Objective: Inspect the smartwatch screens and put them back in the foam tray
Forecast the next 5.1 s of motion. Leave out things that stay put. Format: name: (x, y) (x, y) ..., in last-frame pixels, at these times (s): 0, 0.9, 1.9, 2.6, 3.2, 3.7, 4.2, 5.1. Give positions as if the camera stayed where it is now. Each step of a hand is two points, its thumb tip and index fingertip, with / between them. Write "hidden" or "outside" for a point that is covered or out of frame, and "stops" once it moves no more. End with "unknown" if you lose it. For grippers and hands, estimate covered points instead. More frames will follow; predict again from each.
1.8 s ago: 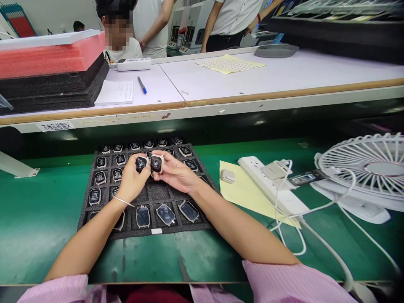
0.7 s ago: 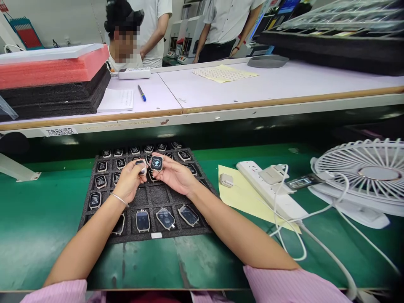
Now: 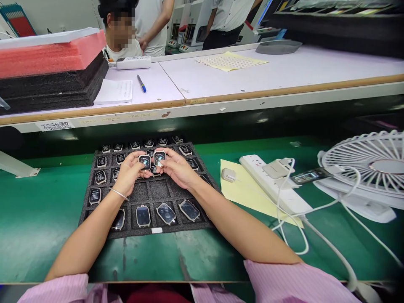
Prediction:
silver smartwatch with black screen: (145, 162) (146, 162) (147, 165) (147, 163) (145, 161) (136, 171) (105, 203) (142, 158)
silver smartwatch with black screen: (160, 159) (161, 159) (162, 161) (160, 161) (161, 160) (149, 171) (229, 259) (161, 156)
left hand: (146, 164)/(144, 154) (149, 165)/(145, 155) (147, 164)/(147, 157) (149, 164)/(146, 156) (154, 167)/(147, 153) unknown
right hand: (158, 162)/(156, 152) (158, 163)/(157, 152) (157, 161)/(157, 154) (158, 163)/(156, 154) (158, 164)/(157, 153) (150, 186)/(145, 161) (210, 254)/(169, 185) (162, 151)/(157, 146)

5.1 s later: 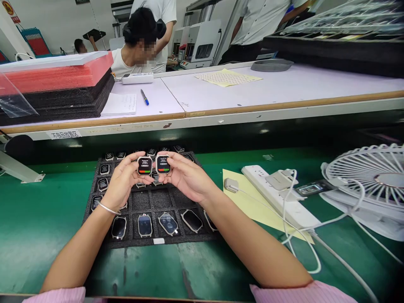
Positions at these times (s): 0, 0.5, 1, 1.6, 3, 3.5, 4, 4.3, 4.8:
left hand: (143, 162)/(144, 154) (143, 161)/(145, 158) (149, 175)/(145, 158) (149, 176)/(145, 157) (151, 176)/(144, 158) (150, 173)/(146, 158) (149, 171)/(145, 160) (148, 174)/(146, 159) (151, 170)/(146, 160)
right hand: (164, 160)/(159, 155) (163, 161)/(158, 158) (165, 176)/(157, 157) (165, 177)/(157, 157) (161, 174)/(156, 158) (161, 170)/(157, 158) (161, 174)/(157, 159) (161, 174)/(156, 159) (159, 168)/(156, 160)

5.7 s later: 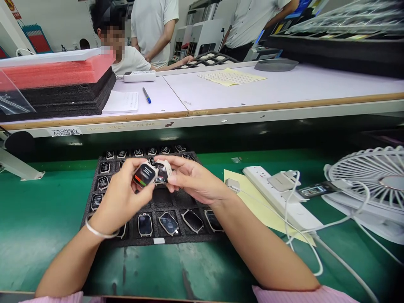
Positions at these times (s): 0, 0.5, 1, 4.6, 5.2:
silver smartwatch with black screen: (145, 175) (181, 286) (144, 216) (143, 208) (145, 164)
silver smartwatch with black screen: (163, 172) (169, 211) hidden (245, 267) (165, 167)
left hand: (154, 187)/(151, 167) (176, 302)/(236, 256) (152, 228)/(149, 186) (154, 243)/(149, 204) (151, 176)/(144, 150)
right hand: (165, 180)/(156, 160) (177, 234)/(159, 193) unknown

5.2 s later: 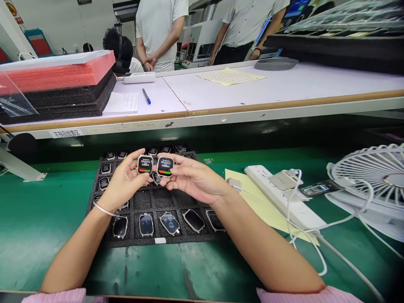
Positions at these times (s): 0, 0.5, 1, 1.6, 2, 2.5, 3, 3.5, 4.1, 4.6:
silver smartwatch with black screen: (145, 164) (148, 166) (150, 169) (152, 171) (151, 170) (148, 167) (133, 100) outside (142, 85) (142, 168)
silver smartwatch with black screen: (165, 167) (167, 168) (167, 168) (169, 169) (168, 170) (165, 166) (161, 99) outside (189, 78) (159, 168)
left hand: (152, 176)/(145, 150) (154, 177)/(150, 153) (154, 178)/(153, 155) (155, 172)/(153, 158) (152, 175)/(152, 159) (148, 172)/(149, 152) (137, 113)/(130, 76) (143, 8)/outside (161, 100)/(141, 34) (152, 174)/(144, 154)
right hand: (168, 171)/(159, 157) (166, 180)/(159, 158) (168, 179)/(159, 159) (162, 173)/(162, 162) (165, 177)/(161, 162) (167, 159)/(158, 156) (162, 87)/(156, 77) outside (188, 102)/(177, 46) (160, 174)/(155, 159)

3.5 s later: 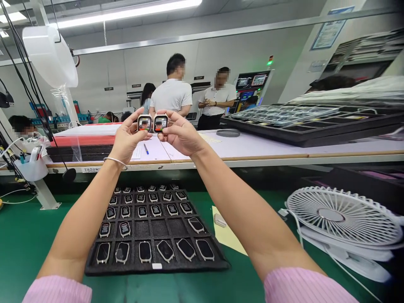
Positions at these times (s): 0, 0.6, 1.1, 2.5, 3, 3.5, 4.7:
silver smartwatch with black screen: (145, 124) (147, 152) (145, 195) (148, 217) (142, 218) (134, 219) (146, 227)
silver smartwatch with black screen: (160, 124) (164, 152) (157, 196) (161, 220) (178, 232) (207, 252) (162, 230)
left hand: (149, 133)/(144, 107) (154, 158)/(148, 136) (152, 199)/(146, 186) (153, 223)/(150, 209) (105, 264)/(123, 243) (134, 231)/(138, 211) (146, 235)/(149, 221)
right hand: (162, 133)/(159, 114) (163, 160)/(160, 142) (157, 198)/(154, 189) (162, 224)/(155, 207) unknown

